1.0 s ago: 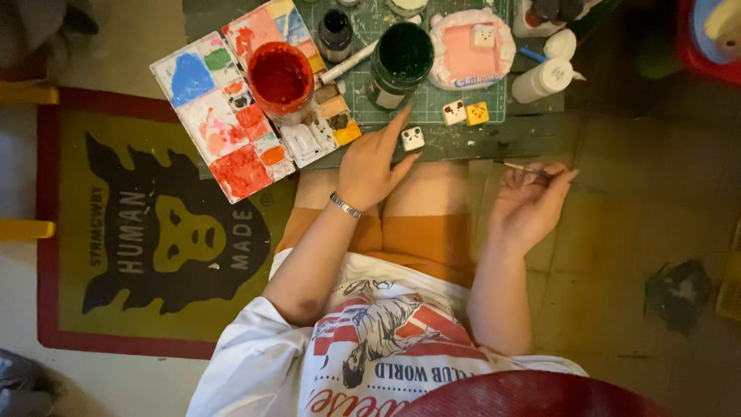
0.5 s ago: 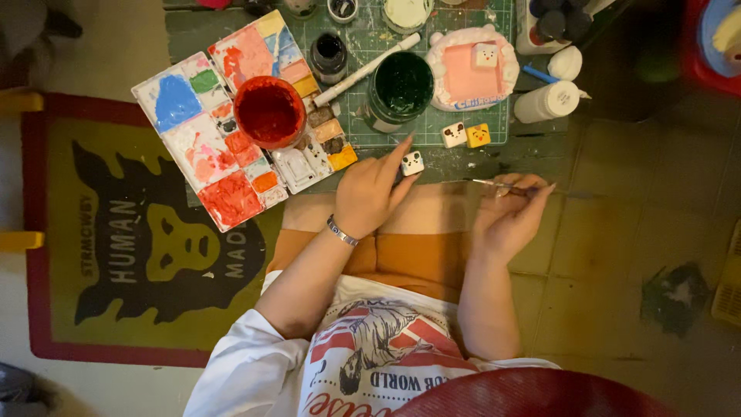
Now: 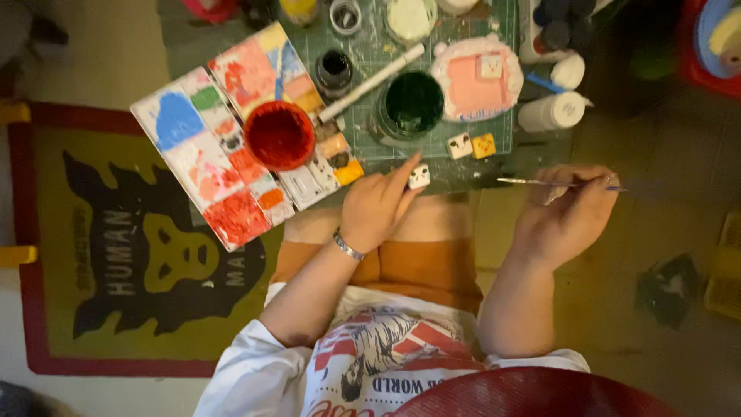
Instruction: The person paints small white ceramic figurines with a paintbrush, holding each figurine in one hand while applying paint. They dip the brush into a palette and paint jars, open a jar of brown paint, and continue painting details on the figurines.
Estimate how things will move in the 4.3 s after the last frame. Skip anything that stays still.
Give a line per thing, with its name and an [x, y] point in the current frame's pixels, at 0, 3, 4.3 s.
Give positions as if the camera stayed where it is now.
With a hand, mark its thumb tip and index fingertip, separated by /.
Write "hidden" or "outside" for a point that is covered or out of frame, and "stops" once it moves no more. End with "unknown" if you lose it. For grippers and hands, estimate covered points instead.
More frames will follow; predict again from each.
white square panda figurine: [418, 176] [397, 180] [410, 25]
thin blue paintbrush: [558, 184] outside outside
left hand: [419, 190]/[415, 154] [391, 191]/[381, 154] [415, 50]/outside
right hand: [604, 185]/[584, 182] outside outside

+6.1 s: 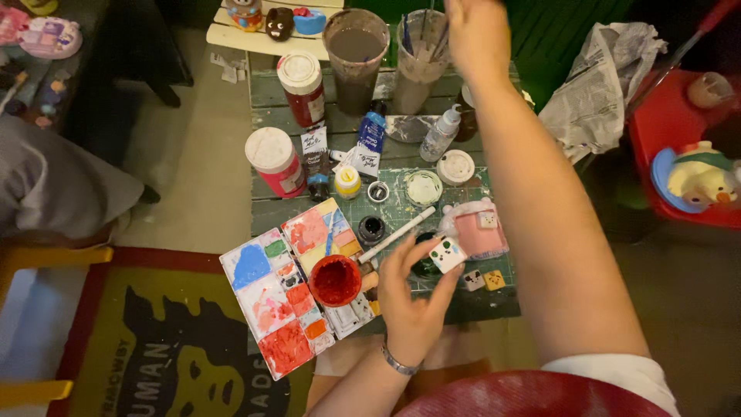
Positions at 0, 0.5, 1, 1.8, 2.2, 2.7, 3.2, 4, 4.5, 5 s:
white square panda figurine: [447, 255] [444, 259] [458, 291] [460, 319] stops
thin blue paintbrush: [443, 35] [436, 40] hidden hidden [611, 403] [608, 390] [618, 392] [642, 396] [637, 384] [610, 365]
left hand: [455, 270]/[412, 236] [450, 274]/[408, 241] [467, 303]/[436, 277] [464, 332]/[450, 297] [463, 329]/[450, 294] [461, 329]/[449, 290] [464, 340]/[452, 299] [455, 344]/[448, 319] [426, 350]/[424, 342] [433, 345]/[428, 336]
right hand: [448, 2]/[457, 13] [448, 0]/[458, 5] [466, 78]/[459, 66] [663, 380]/[665, 390] [633, 380]/[635, 395] [611, 380]/[616, 392] [588, 377]/[592, 381] [650, 402]/[630, 386] [639, 408]/[617, 373] [597, 343]/[604, 343]

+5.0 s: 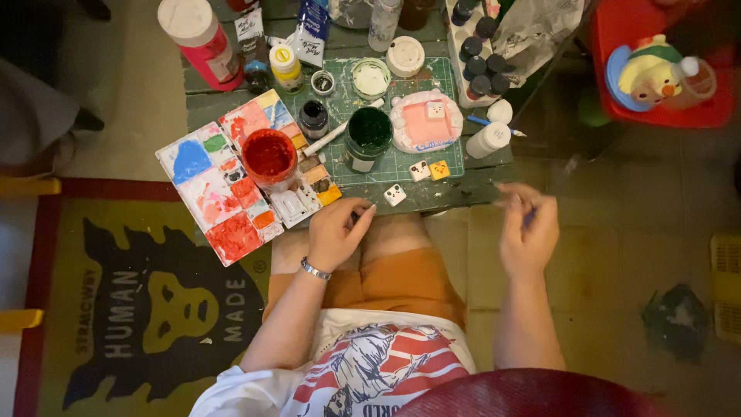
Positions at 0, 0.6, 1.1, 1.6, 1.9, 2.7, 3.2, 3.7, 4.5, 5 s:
thin blue paintbrush: [521, 211] [454, 36] [408, 37] [413, 30] [427, 58] [388, 69] [388, 59] stops
white lid of the green jar: [370, 78] [370, 78] [370, 78] [390, 67] [406, 117] [366, 123] stops
left hand: [371, 213]/[367, 206] [367, 221]/[364, 210] [367, 222]/[368, 209] [363, 211]/[361, 193] [385, 186]/[342, 148] [387, 154]/[348, 117] stops
right hand: [512, 194]/[518, 193] [440, 61]/[451, 25] [384, 105]/[387, 70] [392, 95]/[394, 52] [422, 145]/[411, 104] [376, 155]/[359, 97] [363, 154]/[369, 104] [347, 134]/[372, 96] [350, 137]/[376, 99] [359, 149]/[369, 103]

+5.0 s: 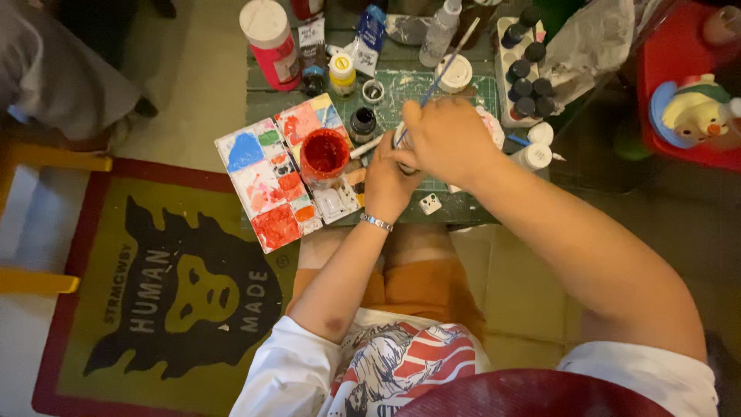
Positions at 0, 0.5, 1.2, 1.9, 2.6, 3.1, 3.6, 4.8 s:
thin blue paintbrush: [441, 76] [453, 65] [441, 76] [478, 32] [503, 48] [510, 32] hidden [496, 155]
green paint jar: [406, 161] [405, 156] [407, 156] [433, 88] [408, 73] stops
white lid of the green jar: [405, 140] [408, 138] [409, 138] [444, 57] [415, 48] stops
red paint jar: [325, 158] [325, 158] [325, 158] [325, 158] [319, 157] [328, 160] [367, 195] [416, 223]
white lid of the red jar: [454, 73] [454, 73] [454, 73] [454, 73] [454, 73] [448, 70] [472, 54] [446, 214]
left hand: [427, 169]/[395, 129] [424, 170]/[393, 129] [425, 170]/[393, 131] [441, 220]/[406, 167] [347, 183]/[278, 147] [352, 174]/[303, 138] [380, 216]/[346, 169] [422, 247]/[412, 197]
right hand: [402, 162]/[417, 121] [407, 166]/[420, 123] [407, 169]/[423, 123] [429, 91]/[460, 41] [453, 91]/[472, 69] [440, 90]/[465, 56] [482, 64]/[502, 43] [448, 250]/[455, 195]

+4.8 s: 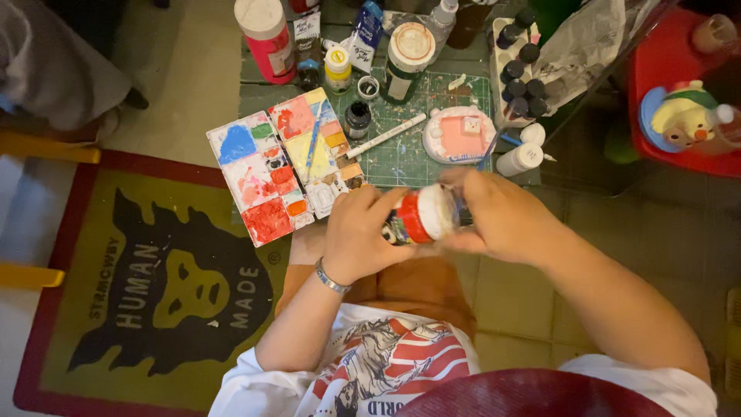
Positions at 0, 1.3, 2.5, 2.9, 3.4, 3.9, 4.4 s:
thin blue paintbrush: [487, 153] [476, 162] [509, 24] hidden hidden hidden [535, 189]
red paint jar: [408, 220] [402, 205] [476, 66] [458, 76] stops
white lid of the red jar: [438, 211] [432, 200] [499, 37] [476, 50] stops
brown paint jar: [469, 23] [469, 23] [469, 23] [469, 23] [462, 10] [520, 21] [470, 243]
white lid of the brown jar: outside outside outside outside outside [552, 25] [486, 234]
left hand: [413, 244]/[404, 194] [404, 227]/[398, 177] [412, 219]/[404, 195] [409, 223]/[410, 216] [404, 225]/[407, 224] [425, 214]/[413, 177] [476, 277]/[471, 206]
right hand: [439, 247]/[447, 192] [432, 231]/[446, 178] [478, 53]/[511, 13] [456, 54]/[501, 21] [459, 6]/outside [539, 42]/[575, 15] [471, 263]/[495, 225]

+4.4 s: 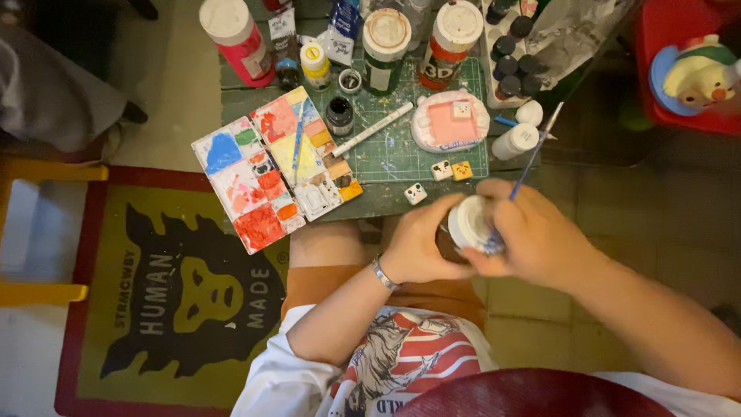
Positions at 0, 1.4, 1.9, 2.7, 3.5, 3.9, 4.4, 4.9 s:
thin blue paintbrush: [527, 171] [448, 224] [473, 126] [476, 211] [425, 237] [426, 233] [498, 212] [467, 230]
brown paint jar: [456, 236] [395, 261] [344, 200] [366, 194] [383, 207] [385, 207] [362, 190] [386, 196]
white lid of the brown jar: [474, 225] [417, 256] [415, 152] [377, 151] stops
left hand: [474, 268]/[464, 194] [399, 298]/[399, 238] [376, 224]/[341, 174] [370, 195]/[354, 166] [391, 208]/[369, 180] [390, 208]/[372, 178] [378, 198]/[347, 160] [392, 206]/[371, 168]
right hand: [465, 254]/[486, 213] [434, 281]/[411, 249] [406, 179]/[431, 132] [528, 254]/[495, 234] [427, 253]/[417, 237] [425, 242]/[417, 230] [567, 216]/[529, 224] [493, 253]/[480, 236]

